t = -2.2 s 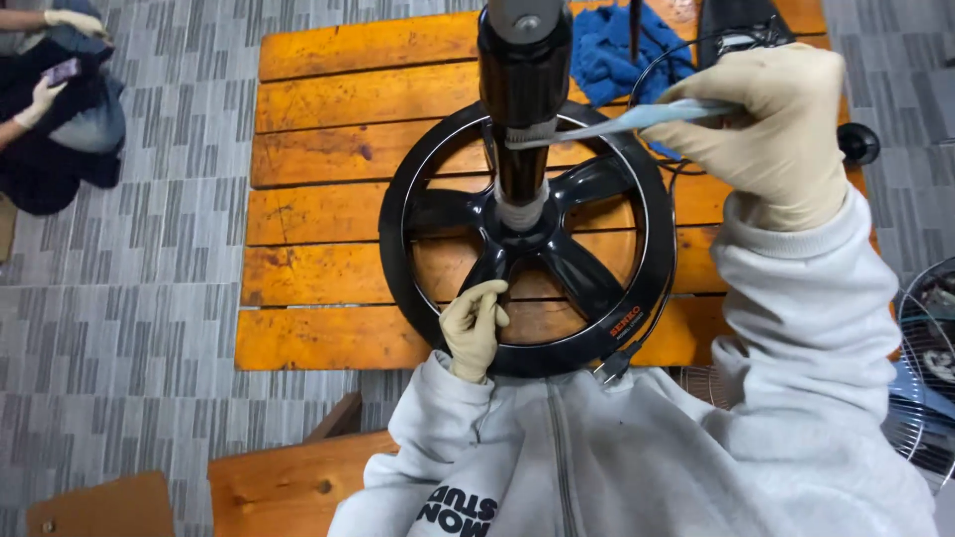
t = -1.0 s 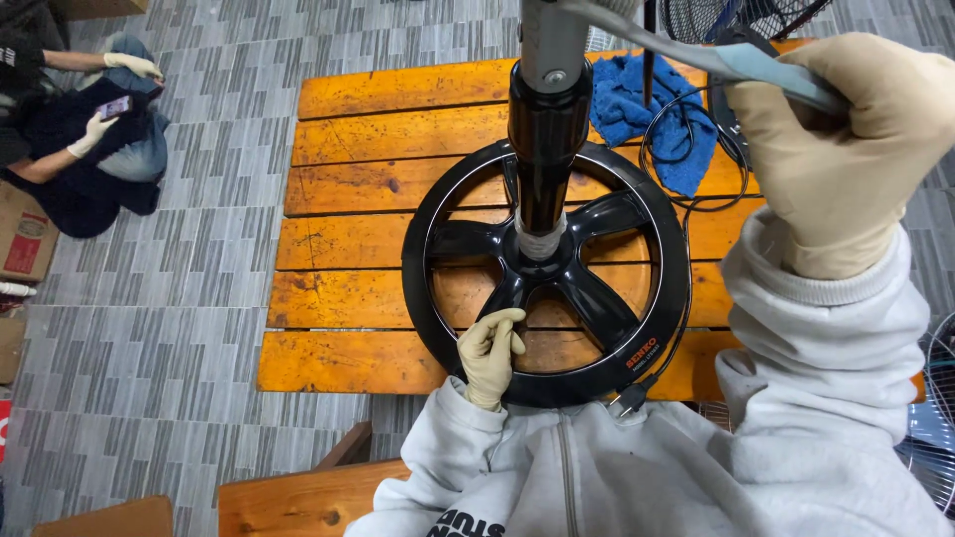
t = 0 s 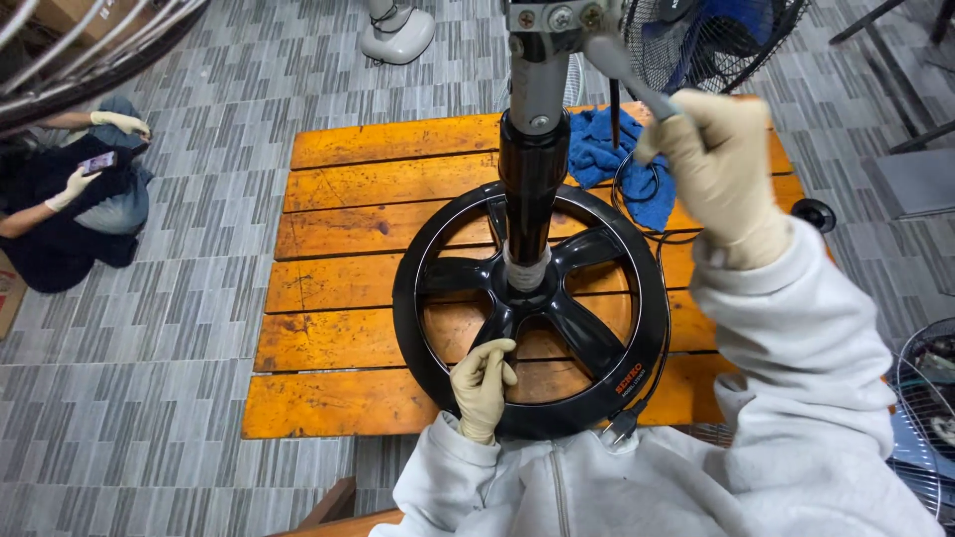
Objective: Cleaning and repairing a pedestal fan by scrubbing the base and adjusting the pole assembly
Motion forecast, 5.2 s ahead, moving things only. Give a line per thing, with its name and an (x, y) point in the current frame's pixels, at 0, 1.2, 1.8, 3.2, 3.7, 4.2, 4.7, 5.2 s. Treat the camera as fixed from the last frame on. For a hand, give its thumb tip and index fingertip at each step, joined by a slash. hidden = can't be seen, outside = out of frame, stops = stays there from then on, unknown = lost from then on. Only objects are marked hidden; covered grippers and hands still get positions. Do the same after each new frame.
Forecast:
gray and light blue toothbrush: (651, 98) (621, 115) (614, 88) (567, 97) (559, 101) (558, 100) (598, 97) (616, 85)
right hand: (664, 115)/(639, 152) (616, 138)/(582, 196) (615, 105)/(579, 174) (587, 122)/(587, 179) (585, 131)/(582, 179) (585, 127)/(601, 178) (629, 128)/(606, 181) (643, 116)/(611, 171)

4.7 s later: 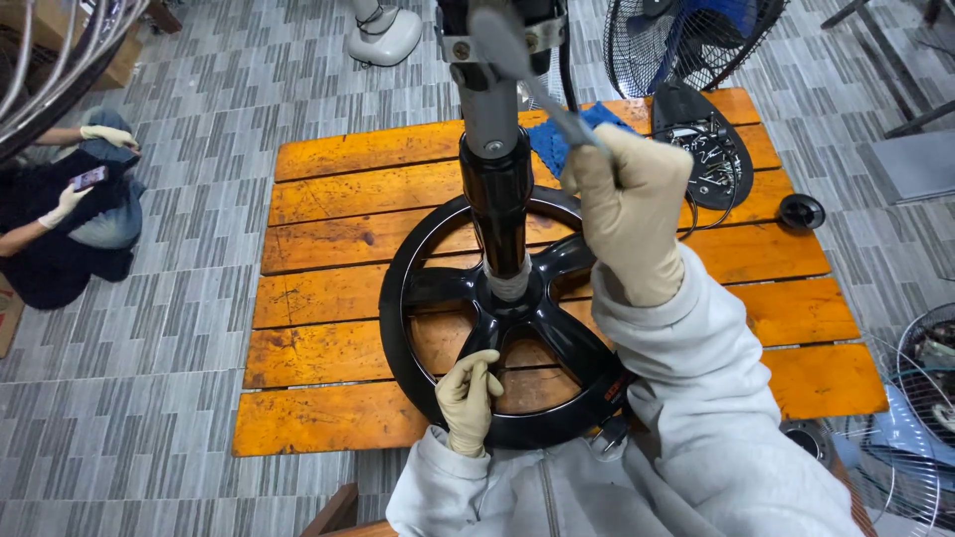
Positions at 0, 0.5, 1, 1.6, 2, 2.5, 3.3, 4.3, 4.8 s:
gray and light blue toothbrush: (558, 113) (575, 101) (562, 110) (564, 142) (555, 145) (564, 127) (535, 143) (568, 150) (586, 134)
left hand: (480, 361)/(494, 352) (480, 361)/(493, 354) (478, 361)/(492, 353) (478, 362)/(492, 353) (477, 362)/(491, 354) (477, 361)/(492, 355) (509, 210)/(388, 86) (433, 66)/(534, 146) (462, 74)/(531, 109)
right hand: (588, 147)/(575, 196) (601, 135)/(578, 186) (571, 135)/(542, 190) (571, 180)/(532, 213) (569, 175)/(537, 210) (574, 161)/(544, 215) (570, 174)/(557, 225) (590, 175)/(570, 232) (603, 167)/(568, 215)

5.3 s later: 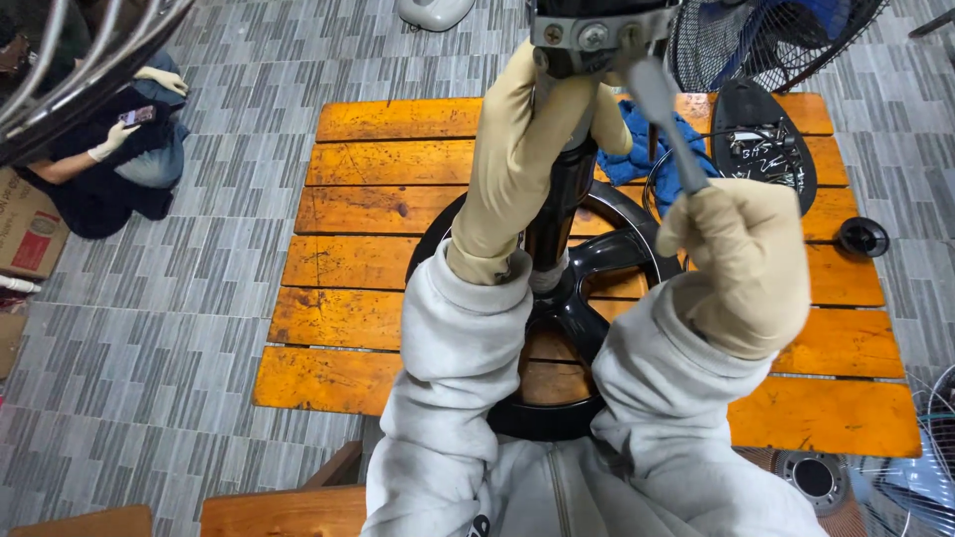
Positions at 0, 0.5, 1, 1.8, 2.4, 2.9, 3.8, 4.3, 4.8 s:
gray and light blue toothbrush: (682, 154) (904, 141) (906, 142) (895, 140) (819, 145) (703, 142) (587, 141) (560, 149) (596, 215)
left hand: (591, 67)/(605, 92) (593, 58)/(568, 48) (578, 45)/(564, 44) (591, 50)/(564, 41) (591, 39)/(567, 60) (494, 46)/(477, 32) (514, 39)/(612, 90) (536, 66)/(610, 79) (545, 115)/(588, 76)
right hand: (706, 188)/(667, 240) (906, 175)/(768, 223) (908, 182)/(768, 226) (898, 185)/(761, 224) (828, 180)/(721, 239) (720, 178)/(663, 232) (614, 169)/(611, 223) (588, 177)/(587, 216) (618, 226)/(634, 264)

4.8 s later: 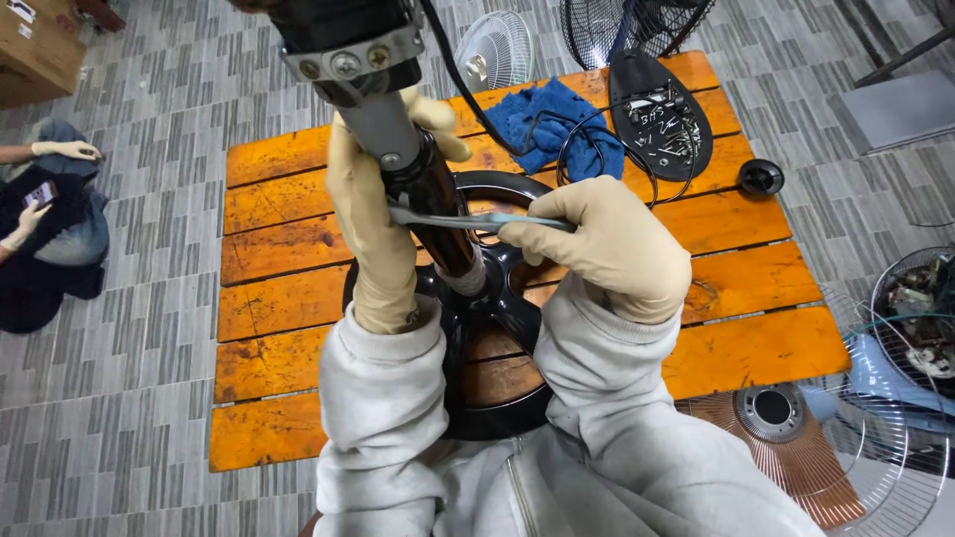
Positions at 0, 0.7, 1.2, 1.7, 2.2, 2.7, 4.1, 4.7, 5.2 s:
gray and light blue toothbrush: (480, 221) (486, 232) (495, 212) (522, 199) (532, 214) (543, 214) (588, 177) (477, 228) (526, 231)
left hand: (360, 150)/(412, 98) (370, 195)/(419, 119) (398, 154)/(402, 103) (430, 149)/(411, 115) (458, 201)/(411, 139) (478, 222)/(471, 224) (388, 241)/(484, 206) (376, 246)/(485, 210) (414, 214)/(408, 195)
right hand: (503, 226)/(528, 260) (509, 241)/(536, 262) (524, 220)/(536, 226) (541, 203)/(537, 224) (547, 221)/(553, 241) (559, 221)/(561, 218) (611, 192)/(622, 192) (508, 234)/(516, 219) (554, 243)/(566, 229)

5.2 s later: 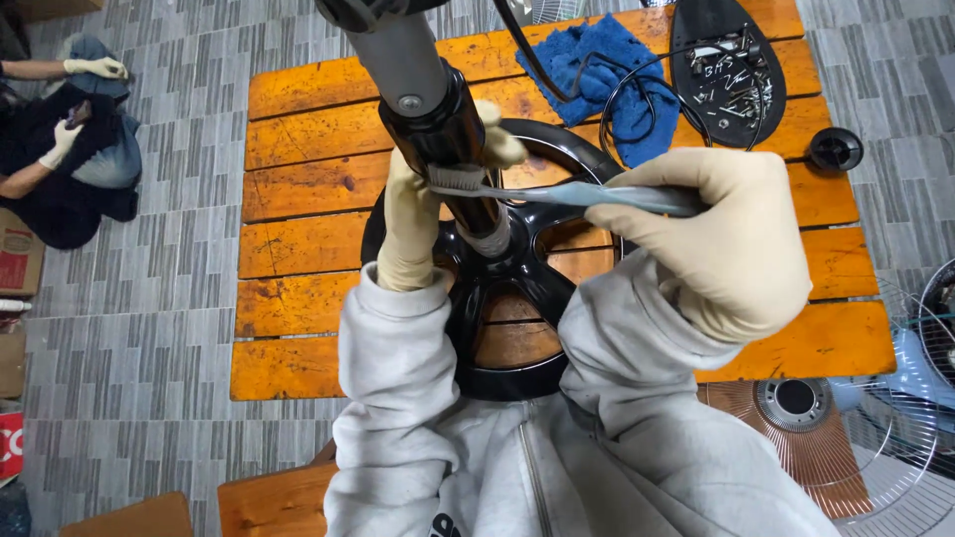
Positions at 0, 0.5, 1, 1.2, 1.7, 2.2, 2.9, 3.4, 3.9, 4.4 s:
gray and light blue toothbrush: (564, 194) (536, 212) (520, 199) (528, 205) (587, 206) (657, 140) (550, 228) (543, 212) (562, 216) (542, 235)
left hand: (442, 165)/(437, 143) (452, 187)/(499, 131) (401, 142)/(476, 137) (412, 152)/(487, 147) (486, 181)/(514, 158) (492, 180)/(512, 148) (426, 193)/(524, 199) (427, 185)/(521, 196) (430, 195)/(520, 200) (438, 206)/(518, 199)
right hand: (594, 211)/(610, 196) (567, 232)/(575, 211) (557, 228)/(547, 191) (571, 240)/(556, 195) (635, 223)/(616, 189) (696, 153)/(697, 138) (581, 214)/(574, 212) (585, 200)/(564, 185) (611, 206)/(598, 191) (591, 233)/(575, 216)

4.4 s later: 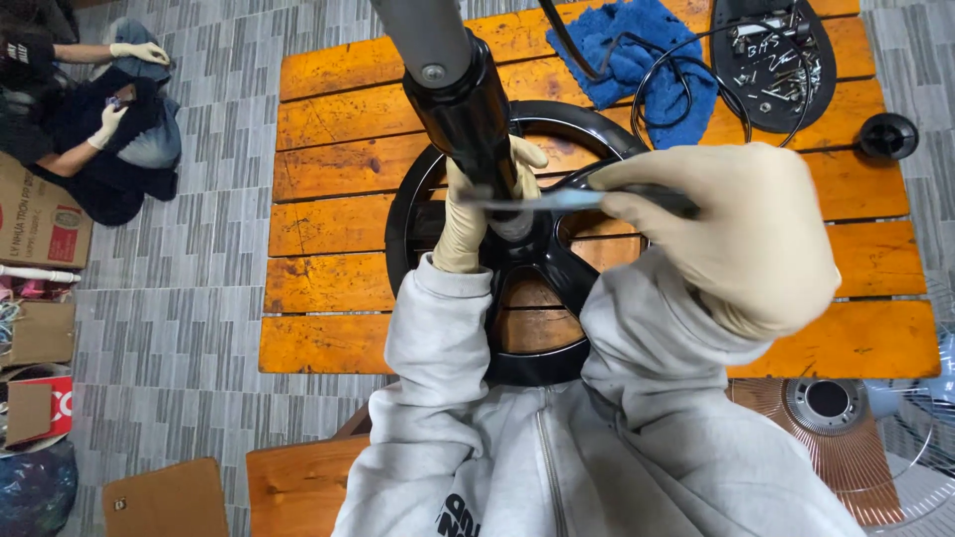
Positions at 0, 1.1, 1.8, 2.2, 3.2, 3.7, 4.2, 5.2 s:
gray and light blue toothbrush: (564, 198) (556, 187) (580, 309) (621, 309) (606, 290) (595, 277) (580, 279) (611, 295)
left hand: (458, 166)/(541, 165) (480, 262)/(470, 228) (491, 273)/(472, 244) (492, 271)/(469, 246) (227, 245)/(266, 222) unknown
right hand: (615, 197)/(599, 179) (596, 195)/(587, 171) (605, 307)/(613, 319) (643, 315)/(659, 335) (620, 295)/(639, 317) (615, 284)/(636, 306) (605, 289)/(618, 295) (632, 300)/(645, 325)

